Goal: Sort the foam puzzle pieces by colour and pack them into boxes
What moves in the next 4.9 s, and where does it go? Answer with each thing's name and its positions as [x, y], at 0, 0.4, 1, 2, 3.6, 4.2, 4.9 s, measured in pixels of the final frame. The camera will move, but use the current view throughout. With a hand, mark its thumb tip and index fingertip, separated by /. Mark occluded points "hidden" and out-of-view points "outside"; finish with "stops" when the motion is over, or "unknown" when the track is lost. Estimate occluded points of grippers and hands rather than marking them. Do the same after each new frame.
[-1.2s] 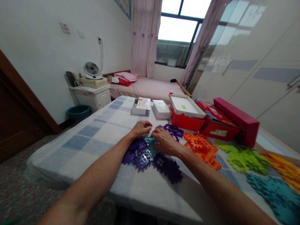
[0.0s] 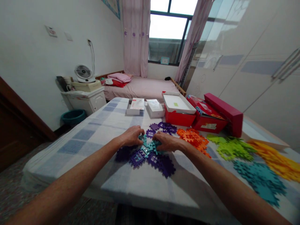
bunch of teal puzzle pieces: [154, 146] [171, 139] [244, 173] hidden hidden hidden hidden
teal puzzle piece: [142, 138] [148, 130] [185, 155] hidden hidden hidden hidden
pile of purple puzzle pieces: [131, 155] [131, 155] [131, 155] [131, 155] [131, 155] [151, 155] [156, 147]
left hand: [142, 142]/[144, 136] [145, 132]/[143, 132] [185, 155]/[183, 149] [161, 151]/[164, 149] [162, 165]/[163, 139] [152, 155]/[150, 135] [154, 128]/[153, 124]
right hand: [159, 149]/[154, 142] [173, 139]/[172, 134] [246, 175]/[245, 165] unknown

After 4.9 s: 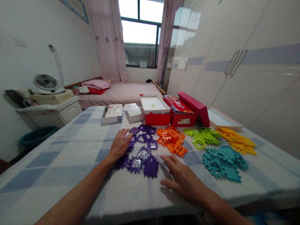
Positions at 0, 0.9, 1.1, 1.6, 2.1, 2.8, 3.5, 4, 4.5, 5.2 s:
pile of purple puzzle pieces: [134, 153] [133, 154] [131, 155] [132, 155] [131, 154] [131, 151] [133, 143] [132, 143] [133, 146] [130, 156]
left hand: [131, 133]/[131, 130] [125, 131]/[129, 131] [125, 130]/[128, 131] [123, 130]/[127, 131] [124, 131]/[127, 131] [126, 169]/[129, 155] [130, 128]/[130, 127] [136, 127]/[136, 126] [123, 134]/[125, 132] [120, 124]/[122, 127]
right hand: [165, 176]/[160, 157] [138, 134]/[141, 126] [133, 137]/[133, 129] [147, 148]/[141, 140] [165, 138]/[163, 130] [140, 161]/[139, 158] [132, 141]/[135, 130] [135, 138]/[135, 126] [136, 145]/[136, 133] [172, 154]/[175, 138]

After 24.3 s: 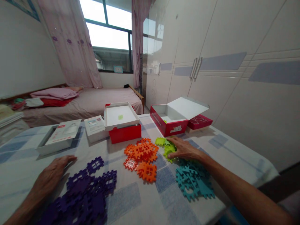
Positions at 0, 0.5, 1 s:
bunch of lime green puzzle pieces: [170, 151] [169, 144] [176, 106]
right hand: [168, 157]/[166, 139] [170, 143]/[166, 136] [173, 106]/[175, 103]

